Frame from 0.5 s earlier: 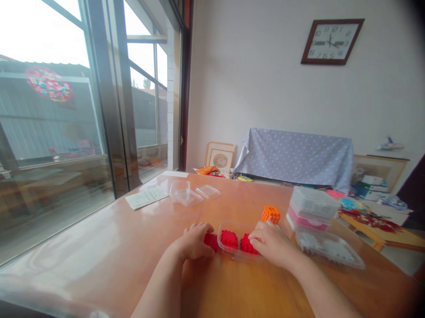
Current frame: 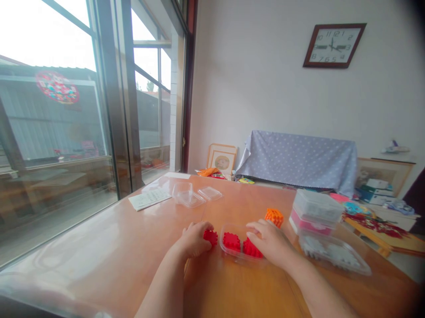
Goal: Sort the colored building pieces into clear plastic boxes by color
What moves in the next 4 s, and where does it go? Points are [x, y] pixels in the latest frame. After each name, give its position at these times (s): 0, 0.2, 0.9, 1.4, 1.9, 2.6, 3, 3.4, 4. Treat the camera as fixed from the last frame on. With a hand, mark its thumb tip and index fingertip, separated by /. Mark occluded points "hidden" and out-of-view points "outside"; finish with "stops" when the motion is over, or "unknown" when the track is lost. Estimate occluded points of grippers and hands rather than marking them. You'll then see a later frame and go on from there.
red building piece: [210, 237] [209, 230] [232, 227] [230, 236] stops
red building piece: [211, 244] [211, 244] [211, 244] [208, 239] [209, 225] [253, 231] [253, 241] stops
left hand: [206, 246]/[211, 232] [206, 241]/[211, 226] [210, 232]/[213, 217] [208, 249]/[212, 237] [208, 232]/[211, 223] [222, 231]/[227, 223] [224, 237]/[230, 232] [223, 234]/[228, 229] [226, 239]/[232, 240]
right hand: [251, 234]/[247, 229] [246, 231]/[242, 225] [236, 234]/[233, 224] [237, 244]/[232, 242] [240, 230]/[235, 226] [256, 228]/[252, 223] [262, 237]/[260, 235] [257, 240]/[255, 242] [265, 234]/[262, 235]

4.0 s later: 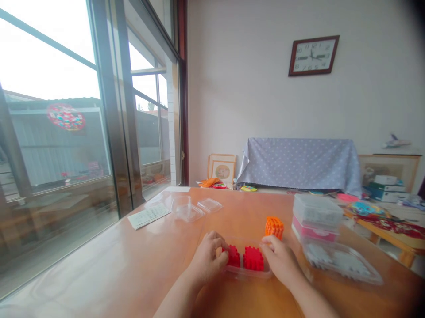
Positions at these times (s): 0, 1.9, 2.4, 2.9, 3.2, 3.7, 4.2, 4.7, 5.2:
clear plastic box: [244, 266] [240, 261] [240, 261] [240, 261] [240, 261] [240, 261] [240, 259] [240, 259] [239, 254]
clear plastic lid: [210, 205] [211, 201] [214, 195] [237, 223] [243, 239] [243, 248] stops
left hand: [224, 255]/[230, 254] [222, 204]/[218, 205] [206, 190]/[208, 194] [218, 214]/[222, 218] [225, 223]/[227, 229] [222, 235]/[220, 244] [223, 242]/[220, 246] stops
right hand: [265, 246]/[263, 247] [274, 238]/[271, 234] [278, 228]/[273, 228] [277, 227]/[272, 225] [270, 234]/[267, 228] [267, 242]/[264, 239] [267, 244]/[265, 249] stops

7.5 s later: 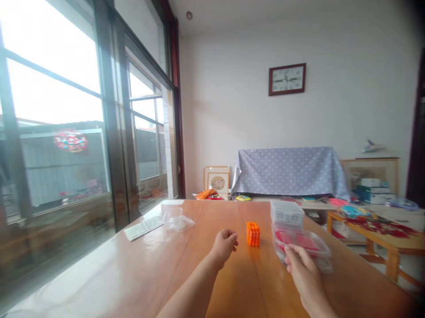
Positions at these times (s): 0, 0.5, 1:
left hand: [237, 234]/[236, 238] [186, 234]/[186, 232] [182, 228]/[183, 228]
right hand: [288, 248]/[287, 249] [224, 253]/[224, 258] [223, 254]/[225, 261]

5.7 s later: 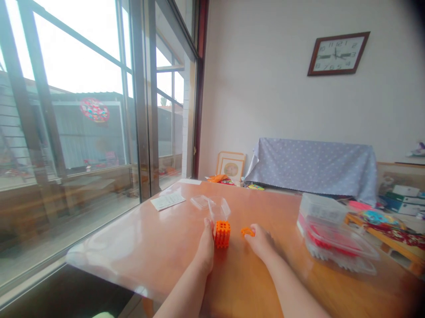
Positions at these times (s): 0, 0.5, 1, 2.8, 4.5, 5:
clear plastic box: [218, 210] [218, 210] [218, 210] [250, 223] [252, 238] [256, 235]
orange building piece: [248, 232] [227, 223] [220, 223] [222, 225] stops
right hand: [248, 235]/[250, 228] [235, 232]/[232, 213] [219, 230]/[217, 216] [248, 227]/[247, 229] [249, 250]/[244, 237] [252, 247]/[246, 237]

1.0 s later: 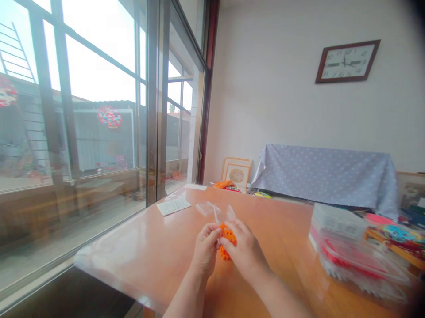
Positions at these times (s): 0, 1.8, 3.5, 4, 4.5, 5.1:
clear plastic box: [224, 216] [259, 233] [262, 250] [266, 246] [268, 244] [268, 241]
stack of orange building pieces: [226, 246] [226, 246] [229, 245] [232, 241] [233, 238] [234, 238]
right hand: [226, 240]/[224, 224] [256, 237]/[255, 239] [257, 263]/[252, 249] [260, 260]/[254, 248] [260, 258]/[254, 251] [255, 254]/[254, 248]

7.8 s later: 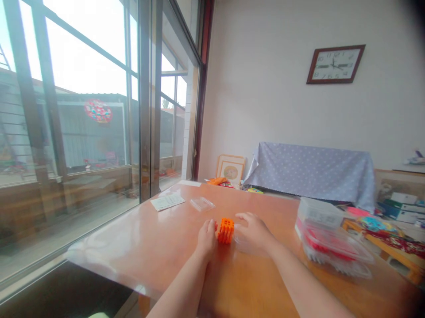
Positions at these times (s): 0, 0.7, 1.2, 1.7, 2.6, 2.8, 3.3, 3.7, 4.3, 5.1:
orange building piece: [227, 223] [226, 221] [252, 234] [256, 244] [258, 246] stops
orange building piece: hidden hidden [228, 223] [228, 223] [228, 223] [228, 223] [228, 223] [228, 223] [241, 220] [259, 241]
right hand: [239, 226]/[237, 216] [229, 229]/[225, 222] [259, 241]/[251, 233] [256, 239]/[253, 236] [242, 226]/[253, 238] [240, 227]/[253, 240] [244, 225]/[254, 238] [232, 224]/[229, 215] [243, 227]/[237, 220] [260, 237]/[253, 235]

